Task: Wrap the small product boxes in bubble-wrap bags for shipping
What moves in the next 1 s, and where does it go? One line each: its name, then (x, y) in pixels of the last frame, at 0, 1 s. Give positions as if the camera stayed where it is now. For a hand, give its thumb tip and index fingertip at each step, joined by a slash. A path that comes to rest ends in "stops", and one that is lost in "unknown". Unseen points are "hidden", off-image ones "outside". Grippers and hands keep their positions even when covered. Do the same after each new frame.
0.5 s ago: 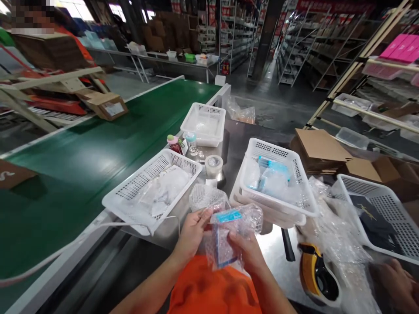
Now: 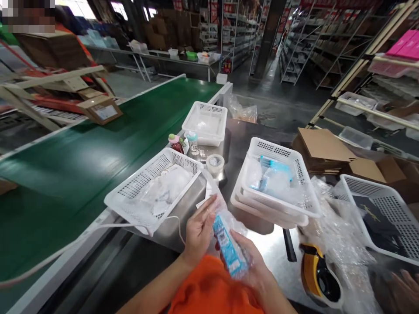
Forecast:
blue box in bubble-wrap bag: (229, 244) (231, 216)
left hand: (213, 212)/(219, 202) (216, 234)/(224, 219)

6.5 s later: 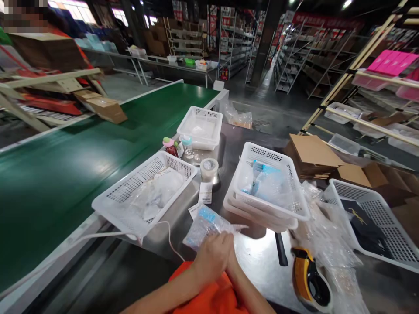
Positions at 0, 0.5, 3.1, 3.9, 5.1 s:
blue box in bubble-wrap bag: (208, 227) (225, 230) (247, 176) stops
blue product box with white flap: hidden hidden (273, 172) (246, 222) (213, 231)
blue box in bubble-wrap bag: hidden hidden (275, 187) (275, 187) (313, 182)
left hand: (225, 239)/(230, 241) (220, 219)/(222, 219) (216, 200)/(214, 206) (230, 213)/(235, 205) (215, 220)/(215, 217)

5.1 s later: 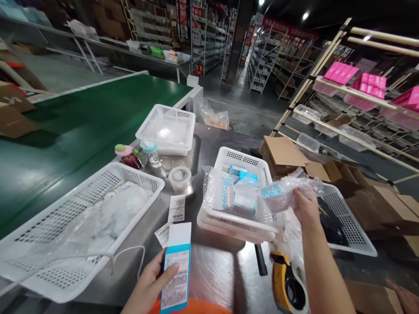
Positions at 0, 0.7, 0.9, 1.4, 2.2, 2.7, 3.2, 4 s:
blue product box with white flap: (176, 272) (180, 261) (179, 260) (183, 260) (172, 263) (175, 258) (178, 258) (172, 260)
blue box in bubble-wrap bag: (287, 193) (249, 200) (248, 202) (249, 202) (249, 202) (249, 202) hidden hidden
blue box in bubble-wrap bag: (245, 197) (242, 196) (242, 196) (240, 196) (258, 162) (274, 183) (250, 199) (247, 203)
left hand: (179, 259)/(181, 248) (181, 252)/(186, 244) (181, 251)/(185, 244) (186, 249)/(189, 242) (174, 251)/(178, 243) (177, 246)/(180, 241) (180, 247)/(184, 242) (174, 248)/(178, 241)
right hand: (292, 188)/(298, 187) (248, 203)/(245, 186) (250, 203)/(247, 194) (253, 219)/(249, 211) (266, 167)/(266, 161) (291, 183)/(289, 174) (257, 199)/(251, 194) (238, 185)/(237, 188)

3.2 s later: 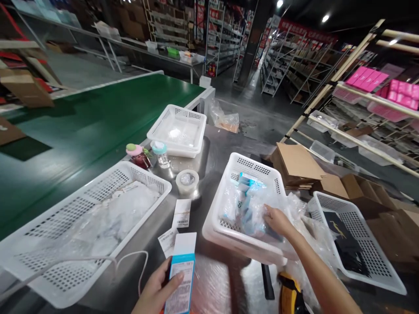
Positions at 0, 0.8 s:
right hand: (268, 215)/(261, 209) (250, 200)/(248, 203)

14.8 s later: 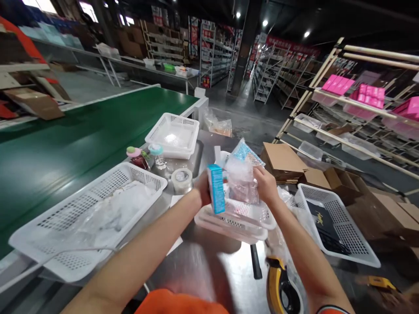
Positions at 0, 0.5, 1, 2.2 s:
blue product box with white flap: (217, 188) (194, 223) (184, 255) (169, 270)
blue box in bubble-wrap bag: (242, 174) (246, 182) (249, 190) (249, 190)
left hand: (218, 167)/(223, 172) (187, 196)/(189, 206) (181, 224)/(192, 233) (88, 215)/(89, 212)

